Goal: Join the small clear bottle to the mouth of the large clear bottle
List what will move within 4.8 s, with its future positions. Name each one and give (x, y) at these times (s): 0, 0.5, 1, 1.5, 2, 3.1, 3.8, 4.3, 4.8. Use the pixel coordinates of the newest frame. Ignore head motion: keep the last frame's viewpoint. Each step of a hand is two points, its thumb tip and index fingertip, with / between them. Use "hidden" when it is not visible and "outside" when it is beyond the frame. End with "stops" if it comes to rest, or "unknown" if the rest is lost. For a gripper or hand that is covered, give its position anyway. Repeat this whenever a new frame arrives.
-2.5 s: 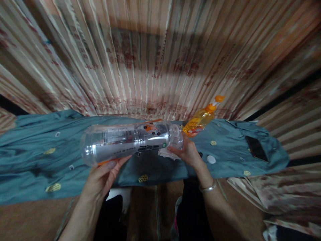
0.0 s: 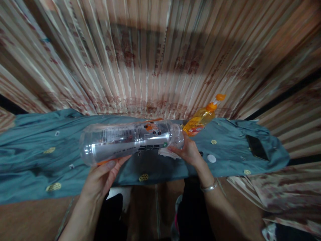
left hand: (118, 156)/(110, 137) (119, 157)/(111, 135) (119, 156)/(112, 135) (116, 157)/(111, 137) (118, 156)/(111, 134) (115, 157)/(109, 139) (113, 159)/(110, 141) (112, 158)/(107, 139) (111, 158)/(107, 142)

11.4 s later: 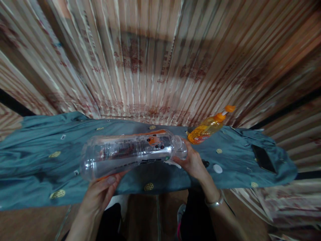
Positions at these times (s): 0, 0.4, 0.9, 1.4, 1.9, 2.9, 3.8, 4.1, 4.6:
left hand: (119, 170)/(111, 150) (119, 170)/(111, 152) (120, 170)/(114, 150) (119, 170)/(113, 151) (120, 169)/(115, 150) (118, 170)/(114, 149) (117, 172)/(116, 160) (117, 172)/(116, 158) (117, 171)/(116, 156)

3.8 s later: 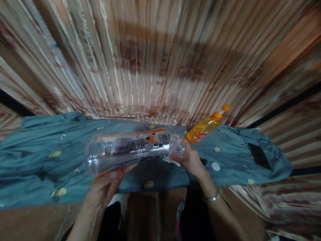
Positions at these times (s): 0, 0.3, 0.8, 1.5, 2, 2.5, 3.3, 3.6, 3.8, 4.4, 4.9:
left hand: (118, 168)/(117, 158) (118, 169)/(117, 156) (118, 168)/(117, 154) (118, 169)/(117, 155) (122, 168)/(118, 157) (123, 168)/(120, 157) (123, 168)/(120, 154) (123, 168)/(119, 152) stops

